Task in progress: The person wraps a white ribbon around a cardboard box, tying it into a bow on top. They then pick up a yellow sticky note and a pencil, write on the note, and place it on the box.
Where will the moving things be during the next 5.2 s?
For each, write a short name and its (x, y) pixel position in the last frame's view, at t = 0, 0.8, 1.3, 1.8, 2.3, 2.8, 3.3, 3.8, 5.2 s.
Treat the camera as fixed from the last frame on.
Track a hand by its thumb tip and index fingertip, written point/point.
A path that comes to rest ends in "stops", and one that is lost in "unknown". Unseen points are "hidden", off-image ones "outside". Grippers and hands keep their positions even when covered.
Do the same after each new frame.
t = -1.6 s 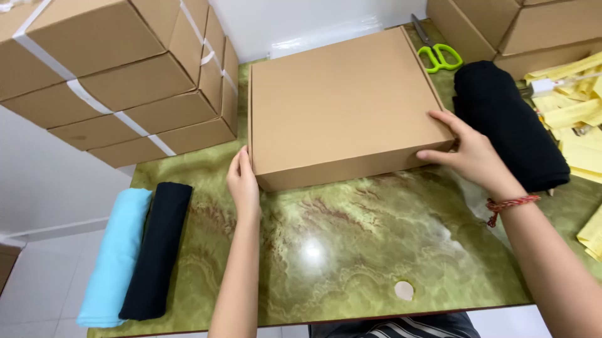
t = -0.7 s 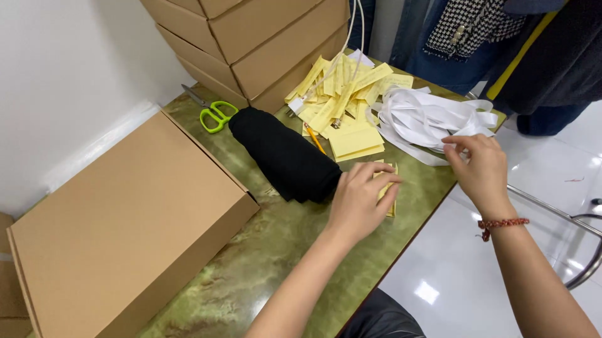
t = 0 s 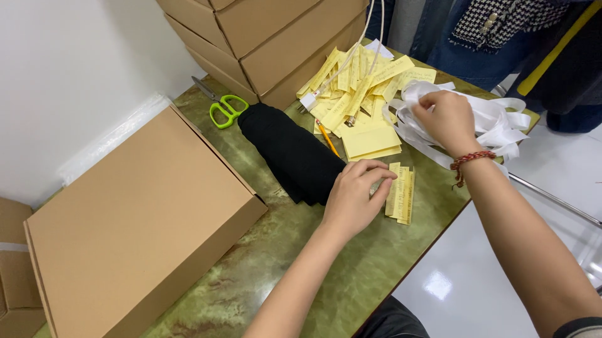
long white ribbon: (428, 108) (408, 105) (360, 127) (375, 125) (391, 106) (182, 200) outside hidden outside
left hand: (389, 181)/(393, 179) (396, 114)/(400, 122) (269, 84)/(288, 93) (364, 106)/(365, 101) (357, 74)/(366, 68) outside unknown
right hand: (412, 108)/(417, 108) (419, 96)/(420, 101) (424, 133)/(431, 113) (441, 134)/(447, 116) (426, 133)/(447, 100) (240, 208)/(219, 158) outside outside outside

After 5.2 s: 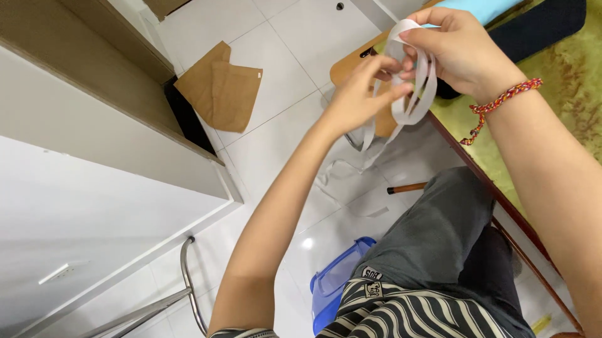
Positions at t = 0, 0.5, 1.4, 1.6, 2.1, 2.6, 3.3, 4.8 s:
long white ribbon: (409, 80) (376, 77) (365, 74) (363, 62) (338, 87) (365, 94) (403, 80) outside
left hand: (408, 89)/(402, 72) (367, 69)/(347, 86) (364, 47)/(336, 59) (354, 54)/(342, 76) (327, 82)/(334, 97) (305, 113)/(309, 127) (387, 70)/(376, 88) outside
right hand: (402, 35)/(403, 35) (425, 56)/(425, 36) (377, 21)/(354, 65) (373, 44)/(388, 68) (357, 39)/(334, 50) (413, 68)/(435, 86) (415, 57)/(428, 85) outside

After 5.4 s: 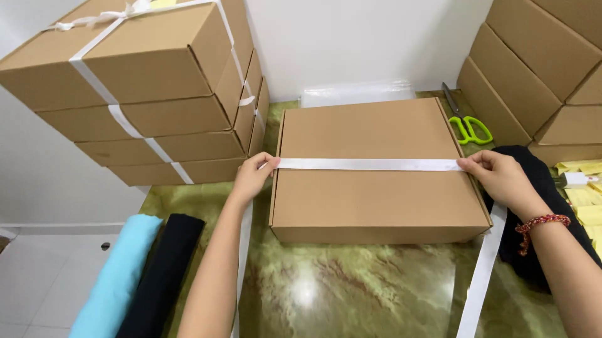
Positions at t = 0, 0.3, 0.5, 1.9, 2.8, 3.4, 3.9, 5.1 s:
brown cardboard box: (374, 171) (374, 171) (376, 166) (402, 195) (390, 152) (376, 145) stops
long white ribbon: (369, 164) (372, 154) (371, 155) (489, 296) (502, 255) (411, 241) (397, 239) (350, 222)
left hand: (277, 159)/(272, 172) (275, 151)/(276, 164) (275, 150)/(274, 164) (243, 186)/(254, 184) (239, 177)/(241, 179) (235, 200)/(238, 202) (242, 246)/(248, 251) (311, 221)/(316, 213)
right hand: (461, 162)/(465, 171) (465, 145)/(464, 155) (465, 145)/(463, 155) (507, 182)/(509, 181) (526, 168)/(525, 178) (426, 205)/(416, 207) (401, 215)/(391, 218) (352, 216)/(353, 210)

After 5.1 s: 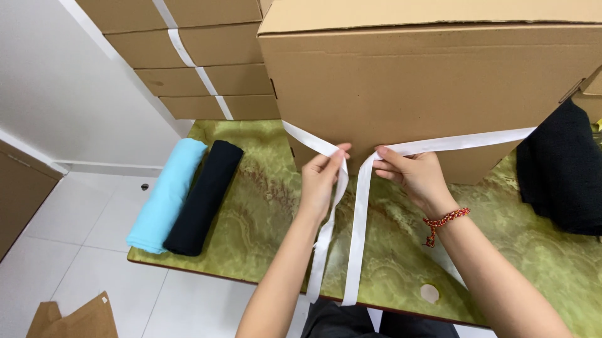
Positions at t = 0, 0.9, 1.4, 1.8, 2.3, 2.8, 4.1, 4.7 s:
long white ribbon: (376, 155) (372, 154) (371, 155) (373, 156) (370, 147) (377, 147) (373, 141) (377, 146)
left hand: (341, 151)/(345, 146) (380, 154)/(376, 150) (373, 153)/(370, 160) (362, 168)/(367, 150) (335, 154)/(343, 147) (322, 173)/(341, 159) outside (380, 115)/(354, 102)
right hand: (379, 149)/(380, 146) (373, 146)/(376, 152) (376, 148)/(373, 158) (385, 157)/(380, 163) (407, 153)/(398, 154) (394, 143)/(396, 151) (402, 151)/(397, 153) (400, 147)/(403, 148)

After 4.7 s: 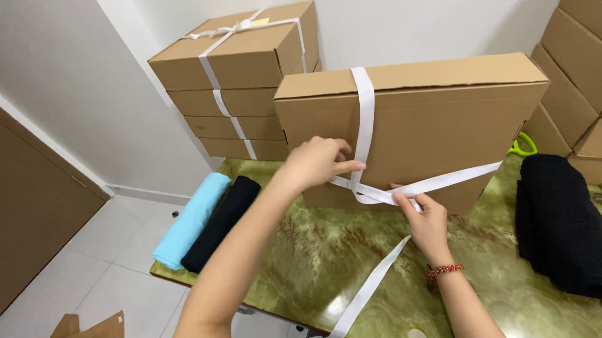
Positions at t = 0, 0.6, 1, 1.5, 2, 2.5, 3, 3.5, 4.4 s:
brown cardboard box: (406, 131) (406, 131) (406, 131) (406, 131) (406, 131) (411, 129) (388, 125) (364, 221) (418, 220)
long white ribbon: (367, 192) (387, 186) (387, 180) (383, 170) (382, 167) (384, 165) (357, 166) (321, 250) (384, 193)
left hand: (363, 167)/(347, 154) (392, 96)/(376, 99) (385, 69)/(377, 76) (382, 67)/(372, 71) (387, 60)/(371, 81) (394, 113)/(388, 62) (308, 90)/(327, 28) (276, 209)/(313, 136) (380, 272)/(397, 249)
right hand: (390, 195)/(394, 196) (397, 197)/(400, 197) (434, 189)/(405, 199) (379, 201)/(375, 208) (369, 200)/(363, 208) (370, 205)/(367, 207) (412, 193)/(410, 198) (446, 128)/(435, 118) (435, 92)/(423, 87)

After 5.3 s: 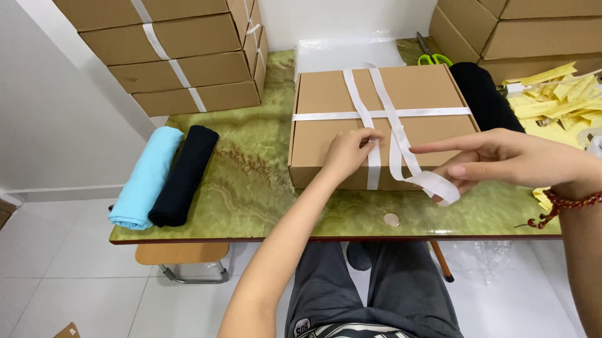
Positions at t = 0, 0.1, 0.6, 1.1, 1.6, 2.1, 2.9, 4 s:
long white ribbon: (376, 117) (377, 115) (376, 115) (373, 113) (372, 110) (382, 112) (397, 100) (386, 93)
left hand: (373, 143)/(383, 138) (369, 141)/(382, 132) (379, 117)/(365, 113) (379, 113)/(361, 116) (370, 112)/(367, 114) (369, 115)/(367, 111) (404, 78)/(392, 116) (396, 56)/(398, 61)
right hand: (450, 173)/(411, 152) (450, 178)/(411, 167) (368, 69)/(359, 74) outside/(343, 0) (364, 25)/(364, 17) (402, 132)/(411, 138) (407, 107)/(402, 118) (399, 39)/(402, 54)

